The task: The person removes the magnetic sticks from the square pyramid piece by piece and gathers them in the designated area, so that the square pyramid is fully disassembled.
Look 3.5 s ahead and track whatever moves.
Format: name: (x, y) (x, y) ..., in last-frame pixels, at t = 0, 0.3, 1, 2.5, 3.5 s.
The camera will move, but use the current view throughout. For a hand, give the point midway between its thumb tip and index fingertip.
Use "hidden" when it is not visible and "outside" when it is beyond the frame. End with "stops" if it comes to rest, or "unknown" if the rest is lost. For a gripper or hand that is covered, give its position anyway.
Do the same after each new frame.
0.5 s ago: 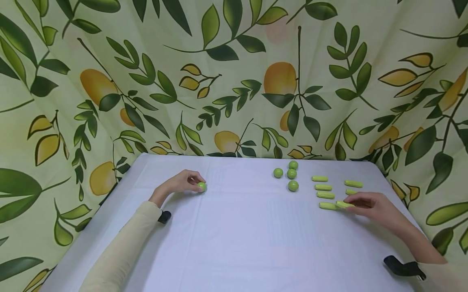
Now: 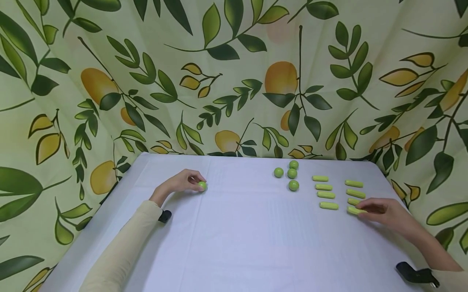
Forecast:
green magnetic ball: (203, 186) (202, 186) (216, 181) (277, 183) (280, 183)
left hand: (204, 188) (204, 188) (219, 183) (281, 183) (284, 183)

